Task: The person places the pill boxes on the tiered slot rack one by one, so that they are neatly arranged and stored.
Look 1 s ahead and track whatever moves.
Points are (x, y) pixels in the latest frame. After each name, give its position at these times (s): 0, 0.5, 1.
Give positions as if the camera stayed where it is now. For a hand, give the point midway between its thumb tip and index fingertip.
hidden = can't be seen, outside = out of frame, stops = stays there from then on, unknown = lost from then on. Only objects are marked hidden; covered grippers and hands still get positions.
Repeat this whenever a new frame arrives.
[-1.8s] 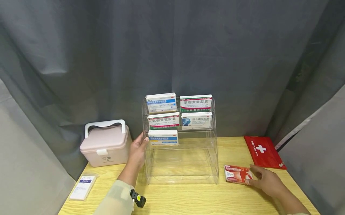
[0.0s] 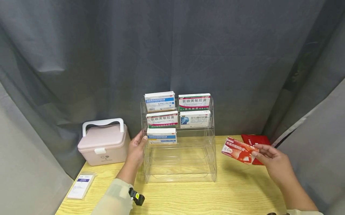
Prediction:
red and orange pill box: (239, 151) (204, 129) (192, 133)
right hand: (254, 149) (220, 126) (207, 127)

